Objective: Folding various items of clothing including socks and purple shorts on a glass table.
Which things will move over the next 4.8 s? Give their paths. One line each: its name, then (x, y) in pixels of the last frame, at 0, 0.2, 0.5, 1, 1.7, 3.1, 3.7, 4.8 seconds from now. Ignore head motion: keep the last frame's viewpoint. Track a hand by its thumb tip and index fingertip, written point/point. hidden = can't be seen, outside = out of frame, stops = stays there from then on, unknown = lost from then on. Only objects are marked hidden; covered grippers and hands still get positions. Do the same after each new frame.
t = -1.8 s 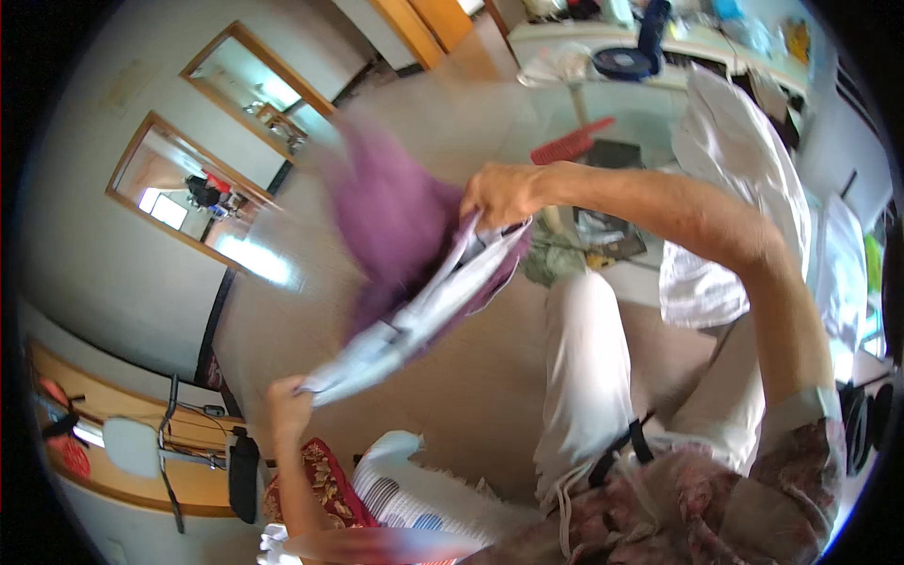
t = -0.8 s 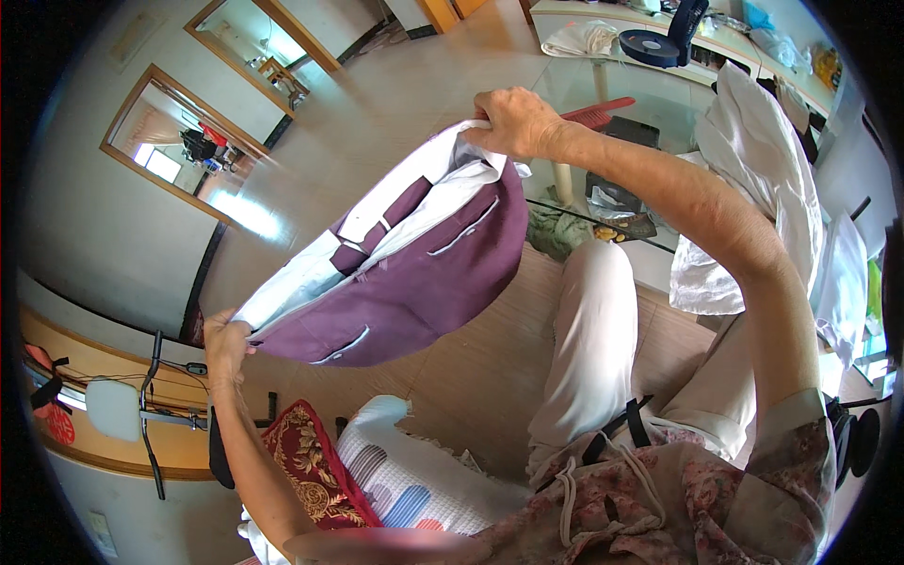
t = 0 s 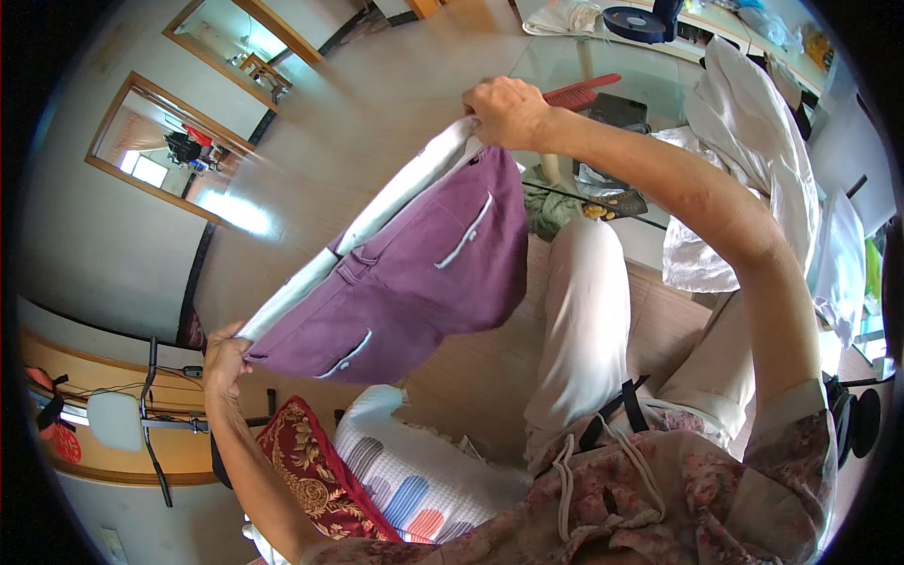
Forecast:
purple shorts: (403, 275) (404, 273) (340, 219) (381, 291) (399, 208) (629, 250) (627, 205) (634, 221)
left hand: (246, 342)/(250, 329) (240, 339)/(243, 328) (228, 358)/(221, 345) (219, 358)/(216, 345) (243, 330)/(242, 308) (517, 288)/(519, 289) (505, 313)/(513, 288) (428, 293)/(442, 287)
right hand: (482, 125)/(472, 112) (458, 109)/(449, 103) (480, 118)/(465, 115) (482, 86)/(443, 82) (494, 33)/(464, 33) (594, 209)/(576, 197) (563, 258)/(530, 235) (556, 242)/(546, 240)

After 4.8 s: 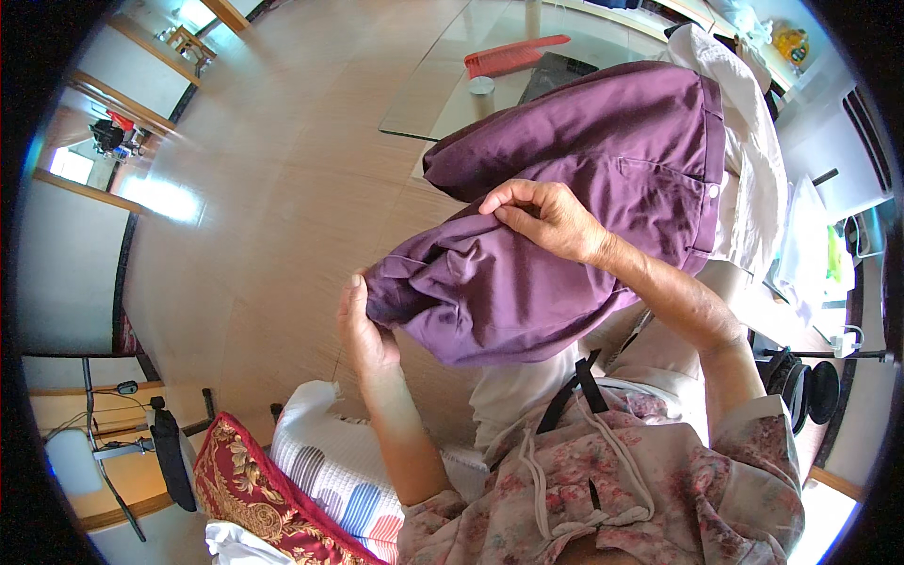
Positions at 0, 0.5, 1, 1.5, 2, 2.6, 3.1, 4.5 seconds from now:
purple shorts: (593, 191) (600, 189) (593, 176) (593, 186) (582, 203) (584, 190) (574, 207) (578, 186)
left hand: (349, 280)/(365, 270) (470, 279)/(456, 277) (471, 337)/(461, 341) (469, 373)/(454, 364) (439, 387)/(428, 376) (417, 371)/(415, 374) (404, 195)/(412, 196) (389, 168)/(411, 160)
right hand: (500, 213)/(487, 211) (499, 226)/(487, 218) (492, 242)/(480, 235) (491, 239)/(481, 230) (501, 229)/(491, 221) (554, 225)/(538, 220) (713, 178)/(718, 153) (712, 130)/(702, 129)

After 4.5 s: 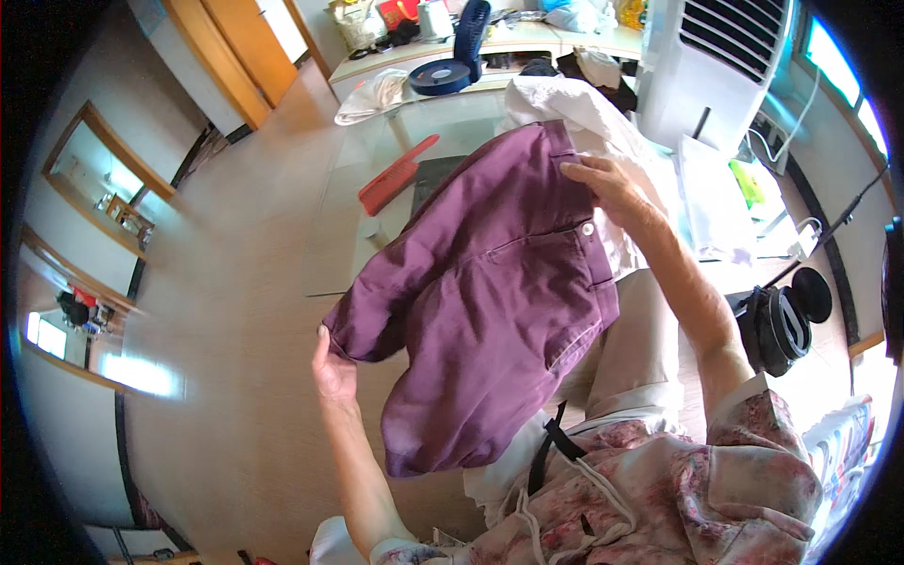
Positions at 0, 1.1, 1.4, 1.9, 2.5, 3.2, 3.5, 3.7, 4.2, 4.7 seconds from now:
purple shorts: (473, 282) (481, 329) (490, 336) (508, 329) (472, 341) (444, 280) (457, 308) (455, 308) (467, 331) (481, 337)
left hand: (322, 327)/(338, 313) (342, 397)/(374, 387) (333, 409)/(377, 400) (426, 432)/(443, 407) (346, 421)/(356, 374) (312, 370)/(295, 328) (356, 363)/(326, 329) (392, 351)/(333, 318) (380, 357)/(346, 329) (321, 347)/(331, 341)
right hand: (566, 167)/(563, 169) (665, 172)/(634, 145) (681, 170)/(647, 145) (672, 161)/(652, 158) (670, 166)/(654, 161) (591, 33)/(566, 21) (505, 96)/(495, 80) (424, 220)/(414, 203) (407, 322)/(399, 327) (414, 304)/(398, 305)

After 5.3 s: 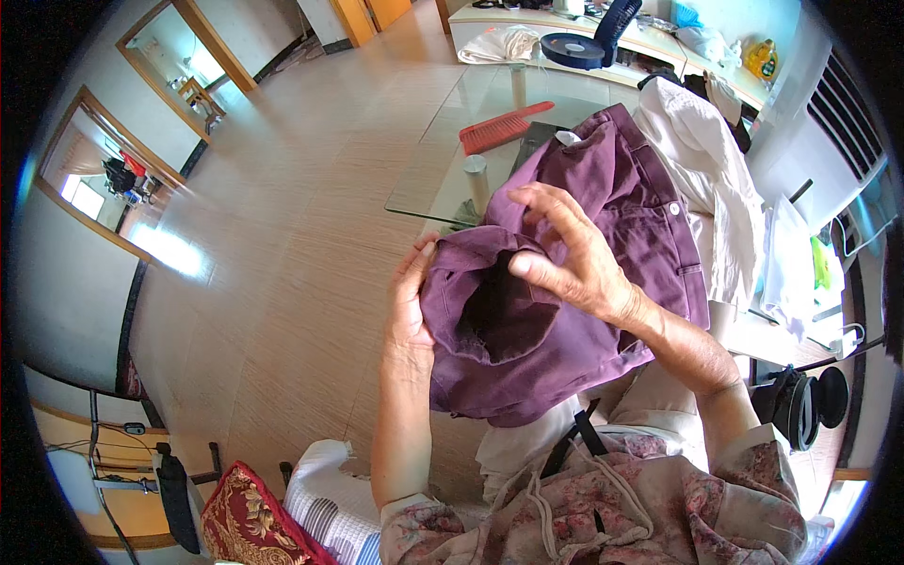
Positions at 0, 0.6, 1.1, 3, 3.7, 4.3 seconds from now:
purple shorts: (579, 325) (565, 280) (547, 279) (553, 228) stops
left hand: (427, 247)/(440, 237) (437, 246)/(446, 240) (475, 330)/(456, 310) (370, 217)/(368, 222) (380, 218)/(380, 225) (509, 140)/(504, 132)
right hand: (519, 256)/(517, 203) (528, 204)/(522, 192) (507, 139)/(508, 130) (641, 73)/(640, 67) (624, 112)/(621, 105) (607, 127)/(585, 125)

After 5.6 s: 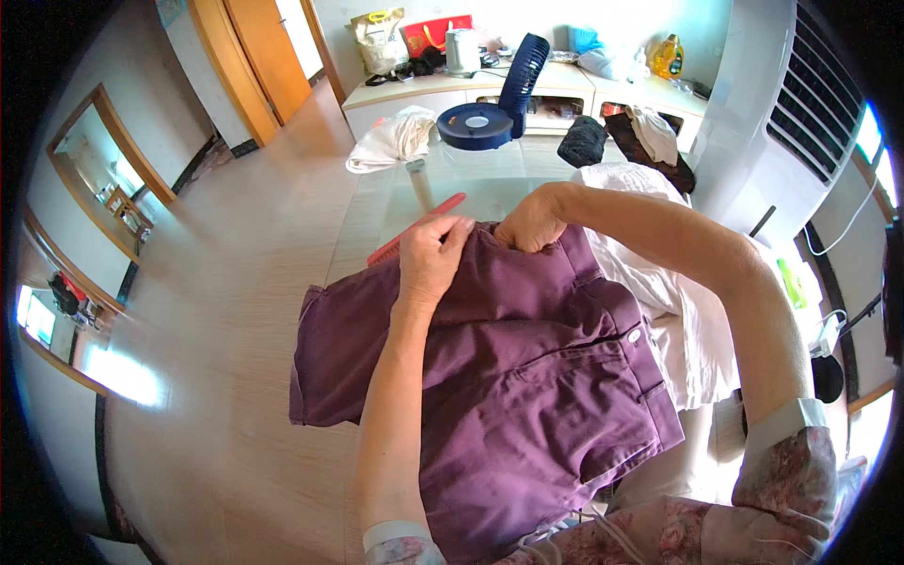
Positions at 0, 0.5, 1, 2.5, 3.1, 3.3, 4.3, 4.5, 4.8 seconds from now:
purple shorts: (494, 367) (500, 368) (517, 423) (484, 378) (477, 386) (491, 368) (487, 396) (482, 395) (492, 396)
left hand: (468, 224)/(461, 221) (475, 231)/(469, 231) (574, 283)/(548, 278) (647, 371)/(638, 354) (603, 413)/(603, 398) (498, 470)/(498, 460) (312, 378)/(294, 366) (294, 331)/(266, 312) (336, 345)/(312, 317)
right hand: (527, 268)/(507, 277) (509, 290)/(491, 291) (527, 291)/(502, 296) (534, 270)/(527, 277) (544, 261)/(525, 233) (556, 266)/(544, 242) (614, 361)/(600, 333) stops

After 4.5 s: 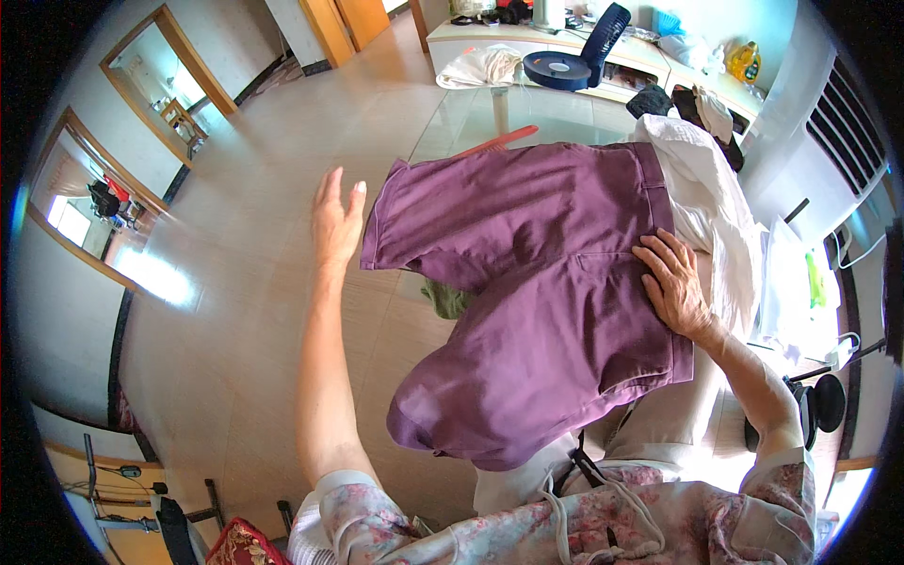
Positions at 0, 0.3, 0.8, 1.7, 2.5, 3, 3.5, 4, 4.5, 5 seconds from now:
purple shorts: (530, 282) (539, 283) (527, 290) (524, 295) (533, 292) (536, 291) (536, 292) (538, 295) (525, 305) (531, 298)
left hand: (371, 196)/(346, 179) (405, 218)/(386, 195) (373, 413)/(380, 405) (416, 422)/(419, 421) (442, 434)/(419, 410) (448, 410)/(433, 389) (438, 411)/(441, 397) (399, 386)/(410, 381) (379, 360)/(389, 353) (457, 469)/(444, 444)
right hand: (650, 278)/(641, 249) (649, 279)/(641, 249) (649, 273)/(643, 246) (645, 276)/(632, 251) (512, 423)/(504, 396) (525, 420)/(515, 404) (543, 404)/(531, 398) (535, 421)/(518, 413) (498, 471)/(488, 462) (484, 446)/(473, 435)

